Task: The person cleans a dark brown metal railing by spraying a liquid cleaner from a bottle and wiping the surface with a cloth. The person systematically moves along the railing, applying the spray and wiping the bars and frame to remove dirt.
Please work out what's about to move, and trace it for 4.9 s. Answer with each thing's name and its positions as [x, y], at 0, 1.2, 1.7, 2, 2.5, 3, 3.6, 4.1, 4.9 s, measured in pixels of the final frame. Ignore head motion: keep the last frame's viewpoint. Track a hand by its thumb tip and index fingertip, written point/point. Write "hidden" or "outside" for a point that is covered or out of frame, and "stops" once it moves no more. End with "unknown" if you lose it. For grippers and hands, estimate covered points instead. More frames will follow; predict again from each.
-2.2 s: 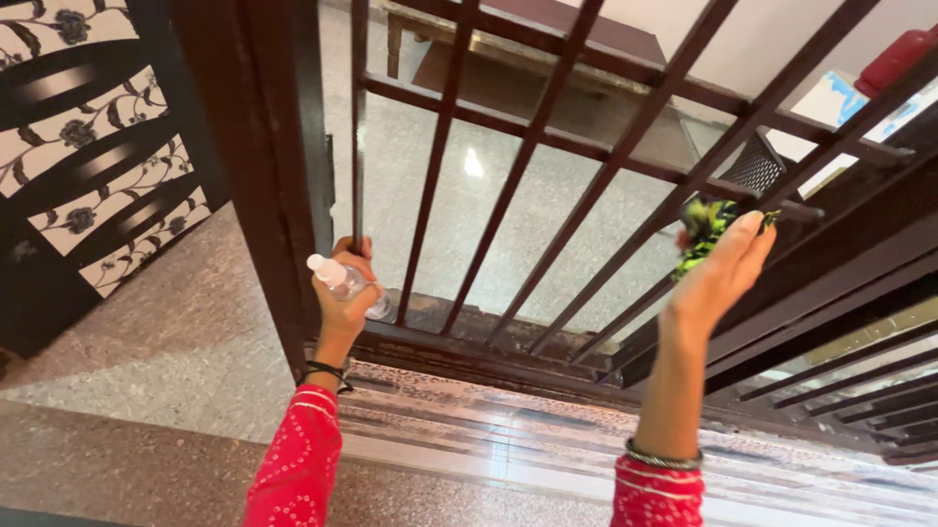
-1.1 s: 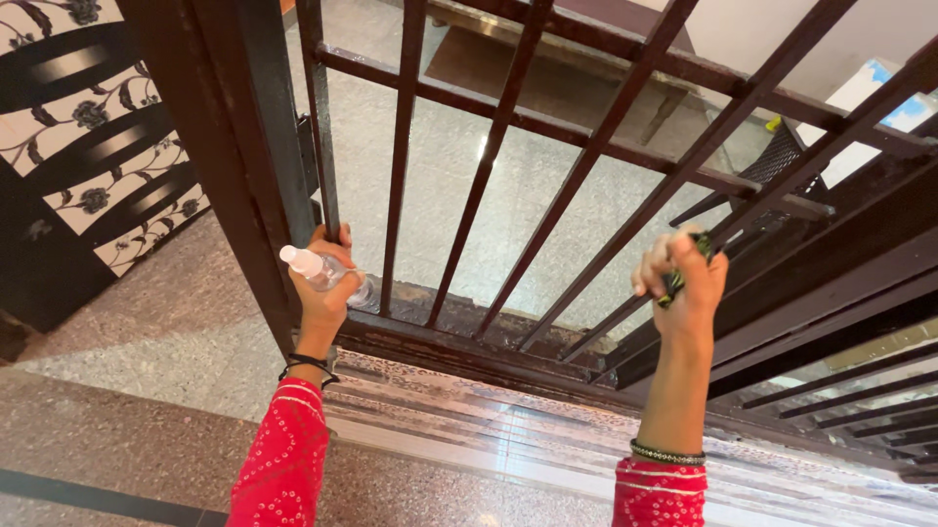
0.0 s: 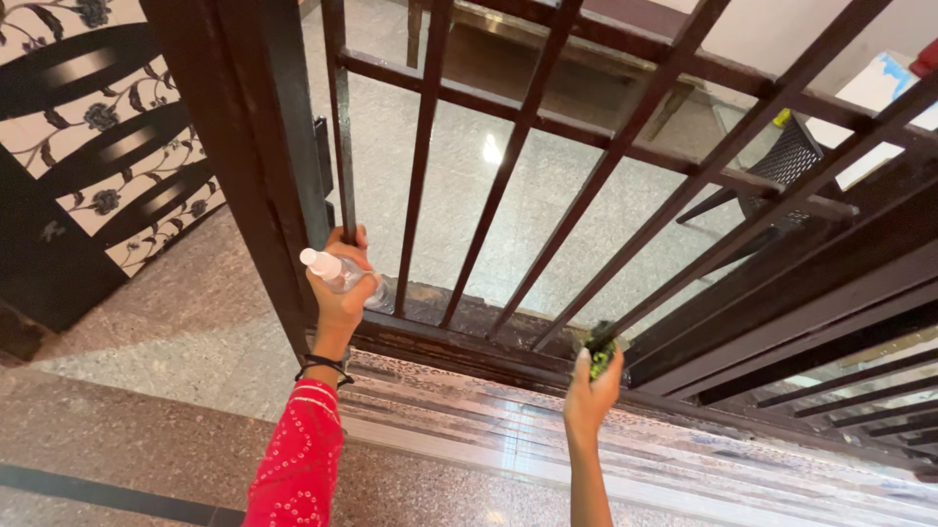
clear spray bottle with white nozzle: [344, 275] [343, 278] [349, 279] [344, 278] [342, 276] [346, 278] [344, 277] [343, 276] [462, 323]
yellow-green and black patterned cloth: [601, 350] [590, 281] [566, 357] [549, 335] [561, 338] [577, 363] [565, 348] [558, 336] [561, 341]
left hand: [371, 275]/[365, 266] [373, 278]/[366, 270] [380, 280]/[372, 271] [378, 278]/[370, 269] [374, 277]/[368, 267] [377, 281]/[370, 271] [375, 279]/[368, 271] [378, 276]/[371, 267] [479, 324]/[451, 260]
right hand: [584, 351]/[605, 338] [599, 267]/[594, 262] [564, 368]/[581, 344] [547, 383]/[555, 343] [554, 385]/[557, 338] [582, 373]/[583, 369] [582, 368]/[570, 364] [550, 365]/[555, 322] [555, 374]/[557, 336]

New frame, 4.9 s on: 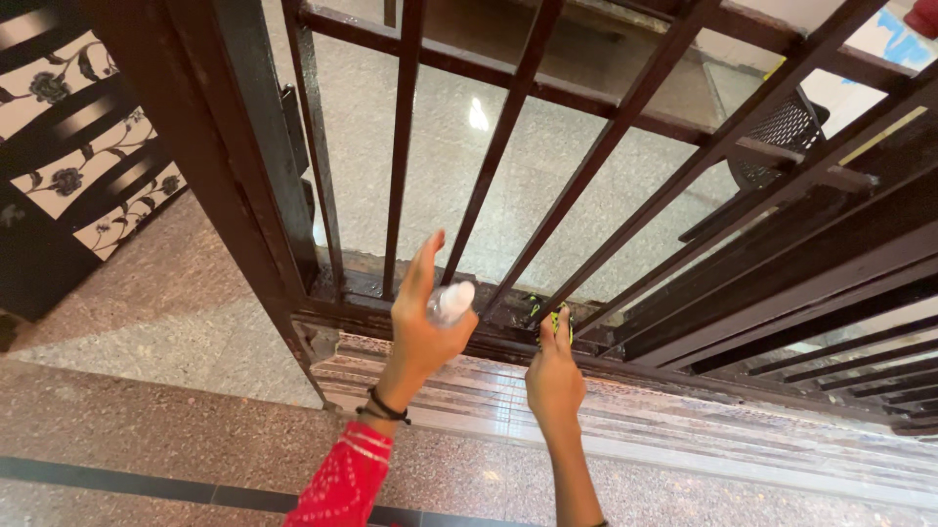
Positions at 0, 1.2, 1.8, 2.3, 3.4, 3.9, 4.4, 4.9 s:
clear spray bottle with white nozzle: [448, 303] [450, 266] [448, 266] [449, 267] [443, 263] [440, 261] [447, 262] [459, 268]
yellow-green and black patterned cloth: [551, 316] [671, 227] [538, 307] [579, 221] [625, 325] [587, 345] [533, 331] [364, 285]
left hand: [467, 303]/[434, 237] [473, 271]/[465, 251] [470, 271]/[461, 250] [470, 275]/[466, 254] [470, 273]/[466, 259] [468, 272]/[466, 257] [472, 273]/[469, 256] [482, 279]/[475, 251]
right hand: [546, 349]/[547, 311] [632, 267]/[687, 217] [517, 342]/[530, 304] [558, 280]/[571, 233] [629, 358]/[630, 324] [589, 374]/[590, 346] [523, 355]/[531, 327] [345, 333]/[351, 297]

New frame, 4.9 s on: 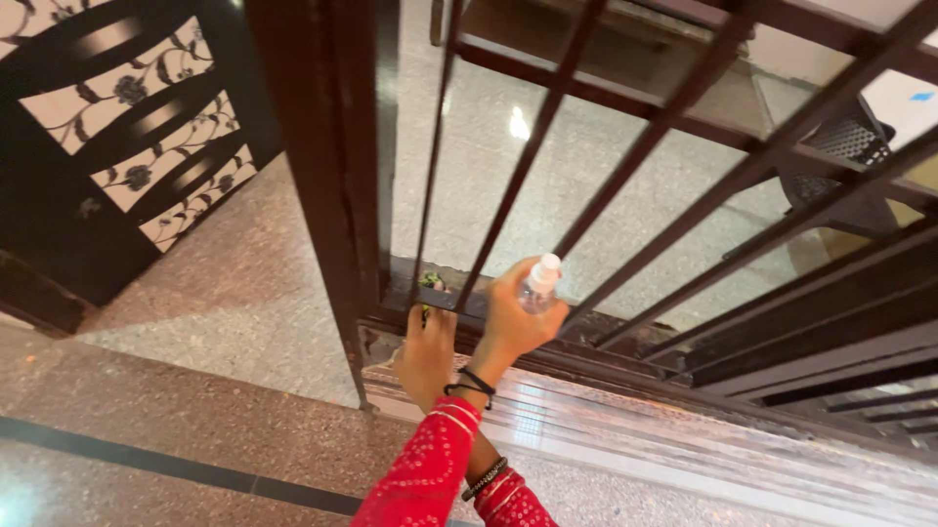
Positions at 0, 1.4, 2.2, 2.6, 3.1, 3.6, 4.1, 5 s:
yellow-green and black patterned cloth: [431, 294] [388, 323] [524, 361] [629, 372] [613, 409] [684, 366] [681, 389] [656, 350]
right hand: [409, 340]/[419, 306] [405, 347]/[396, 321] [531, 374]/[528, 358] [651, 381]/[655, 361] [634, 427]/[642, 409] [681, 380]/[689, 365] [683, 408]/[687, 384] [655, 358]/[669, 339]

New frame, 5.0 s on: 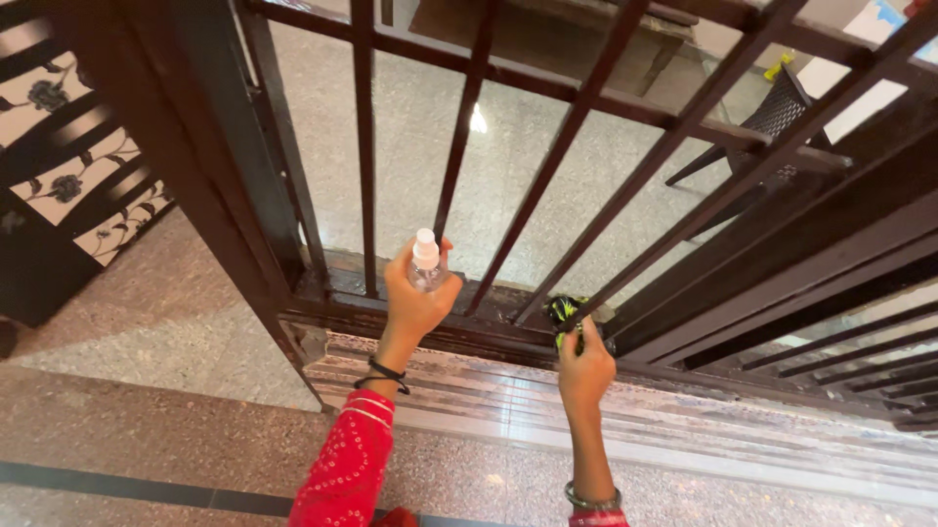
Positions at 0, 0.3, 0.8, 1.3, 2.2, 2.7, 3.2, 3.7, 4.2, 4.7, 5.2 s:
clear spray bottle with white nozzle: [427, 263] [432, 261] [431, 264] [431, 262] [434, 270] [435, 269] [413, 308] [418, 365] [562, 319] [523, 322] [518, 322]
yellow-green and black patterned cloth: [573, 319] [572, 343] [526, 310] [524, 314] [480, 329] [466, 341] [452, 353] [414, 374] [402, 283] stops
left hand: [452, 272]/[447, 252] [457, 270]/[452, 249] [455, 270]/[450, 248] [457, 271]/[452, 248] [457, 277]/[454, 257] [457, 281]/[453, 260] [437, 331]/[421, 267] [440, 373]/[414, 351] [401, 299]/[399, 285] [411, 310]/[413, 275] [400, 306]/[404, 291]
right hand: [572, 327]/[584, 308] [567, 358]/[578, 342] [529, 321]/[534, 303] [527, 330]/[533, 310] [480, 347]/[488, 330] [444, 316]/[454, 300] [462, 357]/[466, 341] [430, 411]/[446, 372] [531, 306]/[581, 280] [497, 318]/[521, 299] [491, 320]/[515, 303]

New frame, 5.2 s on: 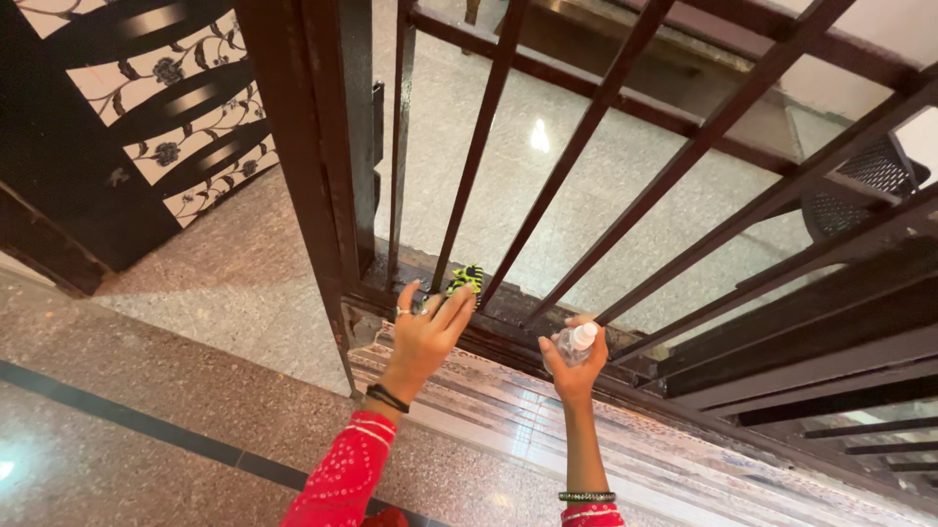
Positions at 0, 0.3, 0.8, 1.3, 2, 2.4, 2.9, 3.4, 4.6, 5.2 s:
yellow-green and black patterned cloth: [463, 284] [453, 293] [452, 295] [432, 285] [490, 147] [467, 219] [441, 282] [420, 276] [424, 300] [438, 301]
left hand: [461, 309]/[468, 295] [466, 313]/[472, 295] [459, 308]/[468, 289] [425, 287]/[417, 262] [502, 136]/[489, 92] [482, 200]/[461, 181] [453, 275]/[435, 264] [414, 288]/[425, 270] [408, 327]/[426, 289] [469, 308]/[475, 273]

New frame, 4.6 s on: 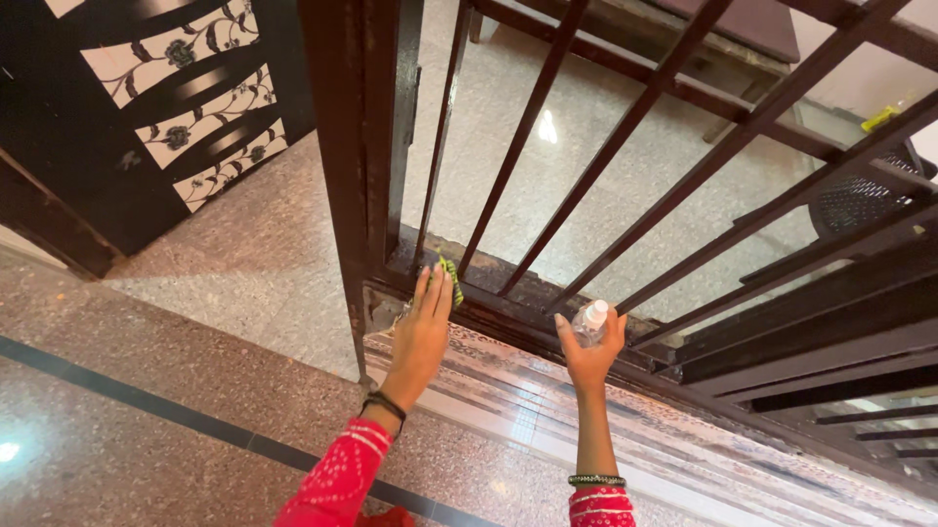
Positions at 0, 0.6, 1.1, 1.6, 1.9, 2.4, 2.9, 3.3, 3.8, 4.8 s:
clear spray bottle with white nozzle: [588, 324] [587, 325] [587, 324] [585, 334] [583, 333] [582, 332] [710, 367] [661, 336] [661, 338] [715, 335]
yellow-green and black patterned cloth: [444, 284] [457, 285] [473, 281] [512, 298] [490, 303] [490, 304] [550, 306] [536, 315] [533, 319] [602, 331]
left hand: [428, 311]/[447, 274] [488, 293]/[494, 259] [485, 294]/[494, 261] [524, 319]/[537, 294] [530, 304]/[534, 274] [523, 307]/[537, 273] [538, 337]/[561, 317] [568, 322]/[577, 293] [567, 317]/[575, 292] [598, 342]/[612, 318]
right hand: [559, 318]/[585, 311] [558, 319]/[585, 310] [556, 318]/[583, 312] [560, 334]/[580, 320] [557, 334]/[577, 319] [556, 332]/[575, 320] [674, 344]/[699, 339] [636, 331]/[663, 315] [634, 329]/[662, 314] [687, 330]/[707, 312]

